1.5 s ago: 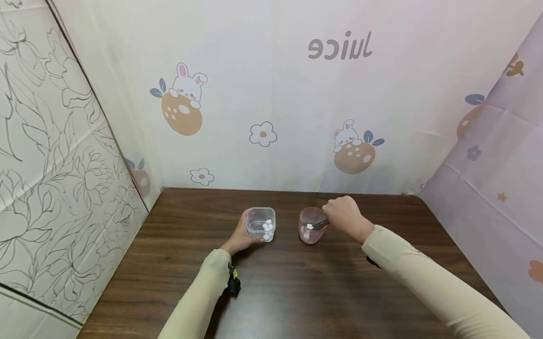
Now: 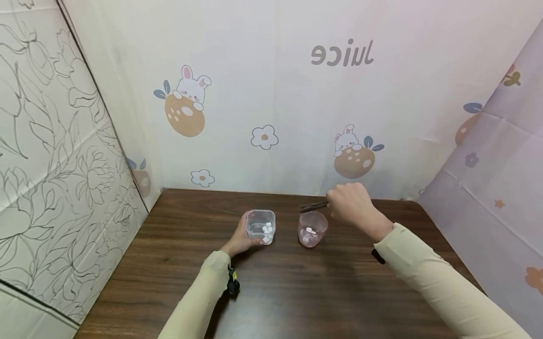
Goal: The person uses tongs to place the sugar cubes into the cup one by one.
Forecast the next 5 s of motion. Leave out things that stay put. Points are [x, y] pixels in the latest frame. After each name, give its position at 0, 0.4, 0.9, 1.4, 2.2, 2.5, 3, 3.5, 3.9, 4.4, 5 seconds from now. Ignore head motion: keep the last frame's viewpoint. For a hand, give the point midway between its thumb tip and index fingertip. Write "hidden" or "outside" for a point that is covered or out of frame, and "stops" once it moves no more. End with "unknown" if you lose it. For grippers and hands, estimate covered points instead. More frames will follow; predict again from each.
metal tongs: [315, 206] [298, 209] [280, 216] [270, 222] [268, 224] [266, 225] [267, 225] [269, 222] [272, 218] [280, 212] [302, 207]
white sugar cube: hidden hidden hidden hidden hidden hidden [263, 228] [262, 225] [263, 220] [269, 213] [287, 211]
right hand: [346, 206] [329, 210] [305, 214] [294, 214] [286, 217] [283, 218] [285, 219] [292, 215] [299, 211] [306, 214] [334, 210]

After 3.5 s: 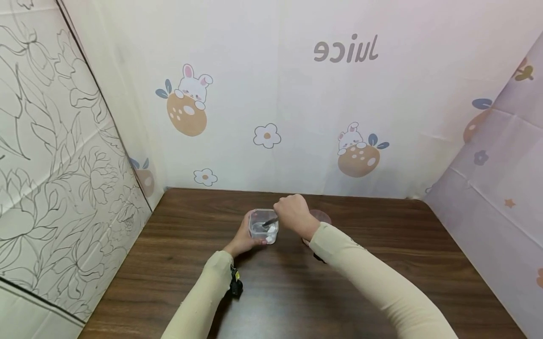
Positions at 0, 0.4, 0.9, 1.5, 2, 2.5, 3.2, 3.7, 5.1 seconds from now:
metal tongs: [271, 221] [274, 217] [282, 211] [304, 207] [324, 211] [328, 220] [323, 225] [323, 225] [305, 209]
white sugar cube: [265, 225] [266, 219] [271, 213] [290, 210] [309, 211] [317, 223] [316, 226] stops
right hand: [295, 214] [302, 210] [309, 214] [337, 209] [356, 214] [358, 224] [348, 218] [345, 217] [338, 209]

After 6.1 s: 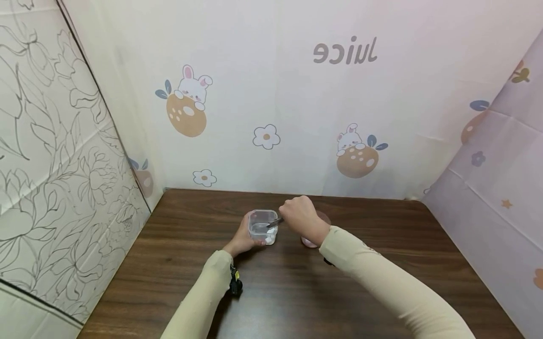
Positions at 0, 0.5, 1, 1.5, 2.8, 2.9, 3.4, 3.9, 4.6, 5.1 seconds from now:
metal tongs: [275, 222] [272, 226] [271, 228] [269, 229] [266, 228] [265, 229] [265, 230] [267, 229] [275, 221] [293, 216]
white sugar cube: hidden hidden hidden hidden hidden hidden hidden hidden [267, 223] [282, 217]
right hand: [300, 216] [291, 219] [287, 220] [287, 220] [284, 219] [283, 219] [280, 222] [284, 221] [302, 213] [322, 215]

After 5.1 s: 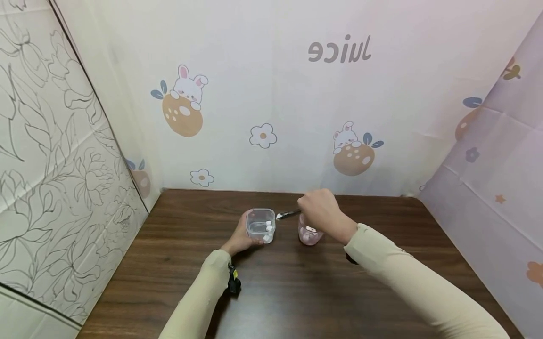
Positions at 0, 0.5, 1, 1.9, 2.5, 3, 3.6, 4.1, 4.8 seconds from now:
metal tongs: [289, 214] [310, 211] [321, 217] [315, 223] [320, 216] [311, 207] [278, 214] [270, 223] [267, 231]
white sugar cube: [279, 216] [297, 212] [310, 218] [306, 223] stops
right hand: [318, 213] [339, 210] [350, 218] [341, 216] [347, 217] [342, 206] [306, 208] [291, 213] [283, 216]

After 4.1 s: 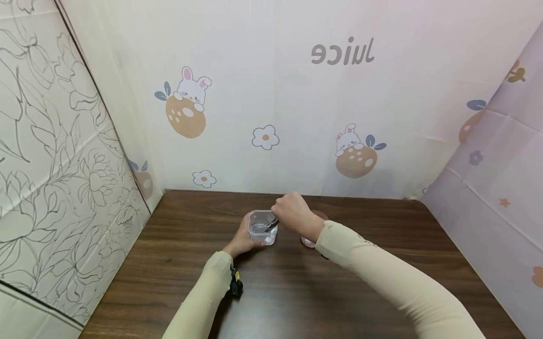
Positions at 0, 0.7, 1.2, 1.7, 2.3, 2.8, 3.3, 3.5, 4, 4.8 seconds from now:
metal tongs: [272, 225] [269, 233] [269, 234] [269, 235] [269, 229] [276, 221] [282, 214] [288, 212] [308, 210] [326, 222]
white sugar cube: [268, 239] [268, 239] [268, 239] [267, 240] [264, 234] [264, 226] [267, 218] [272, 215] [291, 213] [309, 228]
right hand: [293, 215] [285, 217] [283, 218] [282, 220] [291, 221] [306, 216] [307, 213] [313, 212] [340, 212] [357, 222]

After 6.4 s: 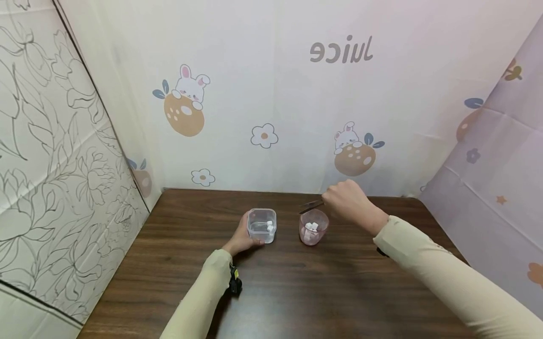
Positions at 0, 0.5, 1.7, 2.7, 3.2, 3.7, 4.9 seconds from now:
metal tongs: [313, 205] [289, 207] [271, 218] [269, 222] [269, 221] [271, 216] [290, 205]
white sugar cube: [270, 223] [270, 223] [270, 223] [270, 223] [270, 224] [267, 220] [276, 209]
right hand: [346, 202] [320, 206] [288, 208] [282, 208] [283, 209] [290, 209] [322, 205]

